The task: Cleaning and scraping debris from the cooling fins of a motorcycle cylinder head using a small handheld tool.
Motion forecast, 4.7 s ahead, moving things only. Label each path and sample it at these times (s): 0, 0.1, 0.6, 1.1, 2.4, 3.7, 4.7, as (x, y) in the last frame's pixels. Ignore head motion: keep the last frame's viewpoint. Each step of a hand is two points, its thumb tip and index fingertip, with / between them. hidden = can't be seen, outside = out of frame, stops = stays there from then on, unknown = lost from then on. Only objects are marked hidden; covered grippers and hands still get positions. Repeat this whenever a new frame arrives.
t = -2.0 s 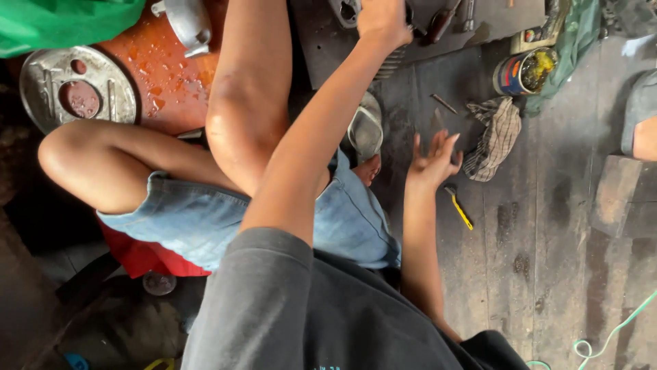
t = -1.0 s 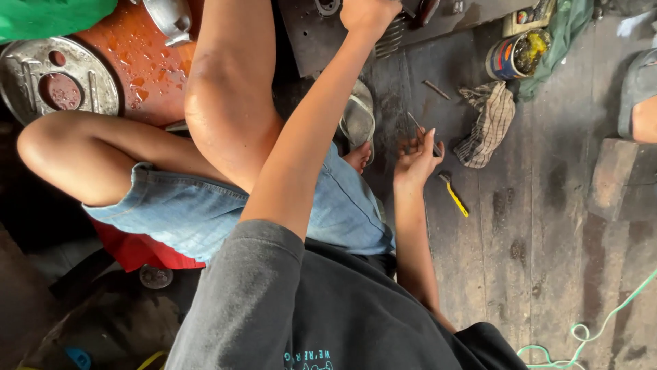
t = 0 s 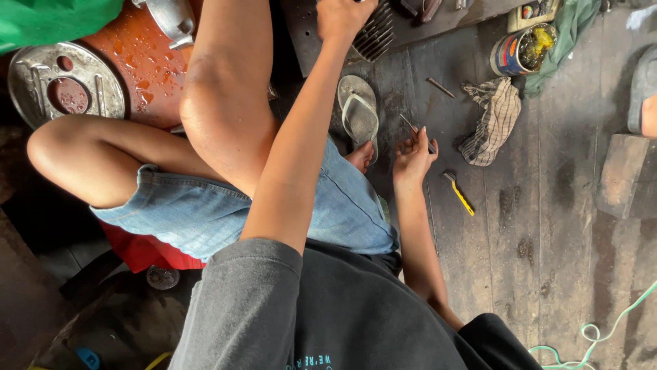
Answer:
finned cylinder head with spark plug: (365, 27) (365, 25) (298, 93) (209, 122) (216, 128) (221, 127) (238, 124)
blue-handled screwdriver: (419, 135) (416, 133) (443, 135) (436, 156) (328, 161) (331, 137) (319, 174)
left hand: outside/(338, 0) (374, 9)/(352, 9) (316, 111)/outside (223, 141)/(161, 55) (240, 155)/(163, 73) (252, 136)/(198, 91) (249, 131)/(194, 82)
right hand: (426, 131)/(435, 139) (423, 131)/(431, 135) (449, 131)/(468, 129) (436, 143)/(507, 122) (308, 140)/(350, 157) (330, 131)/(355, 121) (324, 176)/(348, 161)

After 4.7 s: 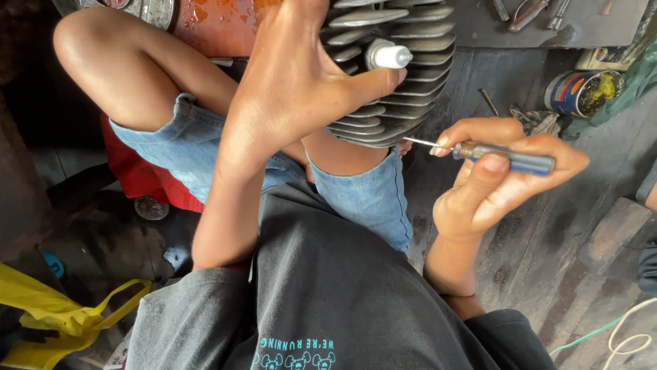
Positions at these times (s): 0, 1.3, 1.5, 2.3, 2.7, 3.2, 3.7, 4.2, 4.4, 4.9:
blue-handled screwdriver: (478, 153) (491, 127) (483, 137) (481, 128) (494, 128) (490, 124) (483, 136) (512, 153) (484, 140) (483, 126)
left hand: (386, 74)/outside (384, 72)/(356, 10) (387, 74)/outside (387, 72)/outside (387, 69)/outside (384, 67)/outside (384, 81)/outside (379, 81)/outside (385, 80)/outside (378, 76)/(364, 8)
right hand: (504, 159)/(515, 148) (511, 115)/(521, 117) (504, 124)/(517, 125) (509, 124)/(514, 114) (507, 114)/(523, 114) (505, 115)/(518, 113) (495, 127)/(514, 125) (554, 152)/(574, 143) (477, 126)/(512, 133) (478, 116)/(514, 113)

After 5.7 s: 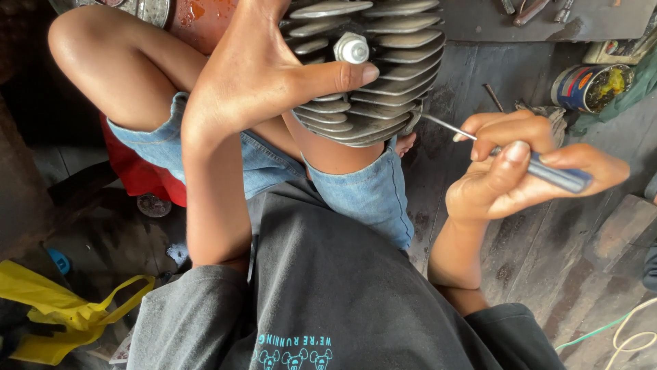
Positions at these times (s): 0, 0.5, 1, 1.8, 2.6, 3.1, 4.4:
finned cylinder head with spark plug: (363, 60) (364, 46) (363, 75) (371, 69) (374, 65) (376, 68) (370, 68)
blue-handled screwdriver: (505, 154) (484, 115) (492, 148) (484, 161) (483, 172) (486, 166) (487, 169)
left hand: (368, 79)/(358, 4) (370, 50)/(356, 11) (346, 101)/(349, 33) (356, 91)/(350, 20) (361, 82)/(340, 3) (359, 86)/(341, 9) (371, 87)/(349, 3)
right hand: (528, 139)/(546, 150) (489, 109)/(525, 106) (499, 158)/(539, 134) (493, 166)/(526, 164) (507, 206)/(534, 173) (496, 161)/(532, 168) (525, 168)/(568, 185)

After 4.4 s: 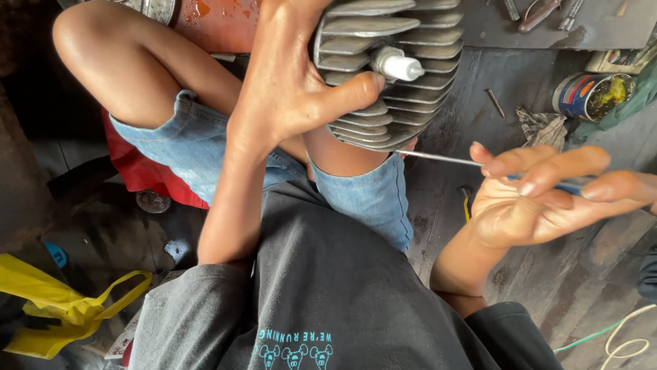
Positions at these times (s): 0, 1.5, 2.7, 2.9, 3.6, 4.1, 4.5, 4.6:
finned cylinder head with spark plug: (386, 64) (376, 55) (388, 60) (370, 58) (377, 70) (384, 71) (381, 58) (383, 56)
blue-handled screwdriver: (498, 170) (487, 128) (478, 149) (455, 131) (505, 177) (496, 154) (466, 163) (437, 188)
left hand: (386, 83)/outside (355, 61)/outside (368, 82)/outside (353, 66)/outside (349, 93)/outside (364, 94)/(359, 7) (366, 71)/outside (367, 69)/outside
right hand: (536, 170)/(581, 188) (499, 125)/(520, 133) (475, 144)/(522, 151) (450, 126)/(471, 131) (542, 209)/(584, 213) (513, 142)/(546, 167) (447, 148)/(470, 147) (401, 186)/(423, 178)

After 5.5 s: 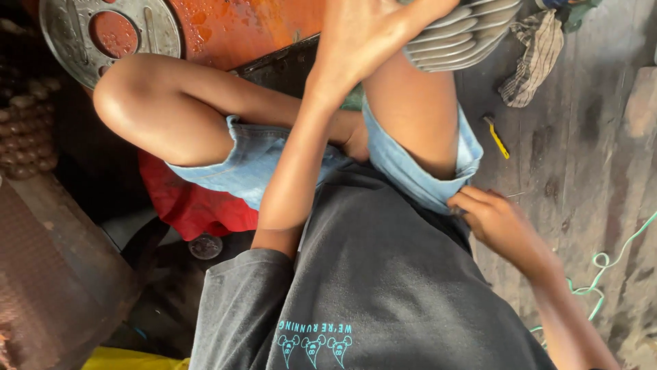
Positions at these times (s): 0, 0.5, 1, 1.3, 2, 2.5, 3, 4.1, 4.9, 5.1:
finned cylinder head with spark plug: hidden hidden (451, 21) (432, 12) outside outside outside hidden (422, 41) (444, 31)
blue-handled screwdriver: (491, 200) hidden hidden hidden (631, 43) (624, 52) (613, 39) (637, 53) (578, 71) (566, 73)
right hand: (465, 211)/(452, 199) (452, 165)/(448, 157) (444, 161)/(441, 149) (449, 146)/(445, 133) outside outside (612, 20)/outside outside (597, 59)/(624, 61) (581, 60)/(608, 60)

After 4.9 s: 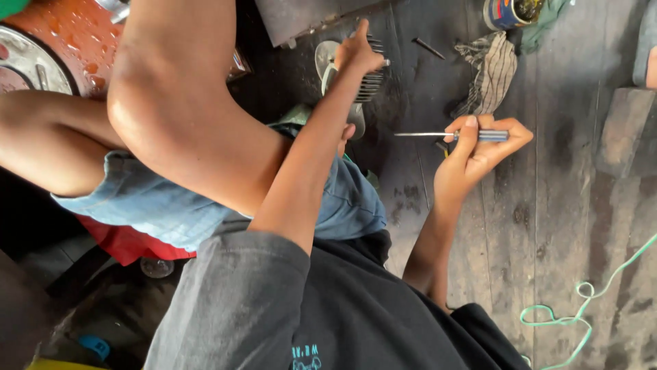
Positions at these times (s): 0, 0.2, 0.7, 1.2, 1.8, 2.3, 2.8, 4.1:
finned cylinder head with spark plug: (364, 68) (384, 57) (373, 62) (382, 52) (176, 102) (95, 159) (137, 135) (120, 166)
blue-handled screwdriver: (454, 135) (444, 136) (429, 128) (442, 127) (485, 105) (431, 147) (424, 167) (336, 198)
left hand: (372, 60)/(366, 21) (389, 50)/(377, 19) (387, 51)/(355, 18) (400, 46)/(375, 14) (149, 144)/(64, 7) (79, 203)/(23, 75) (128, 173)/(35, 54) (79, 226)/(70, 82)
right hand: (474, 122)/(494, 128) (459, 121)/(479, 126) (436, 109)/(455, 110) (454, 110)/(476, 108) (507, 119)/(547, 113) (468, 141)/(524, 104) (439, 160)/(498, 121) (361, 195)/(373, 180)

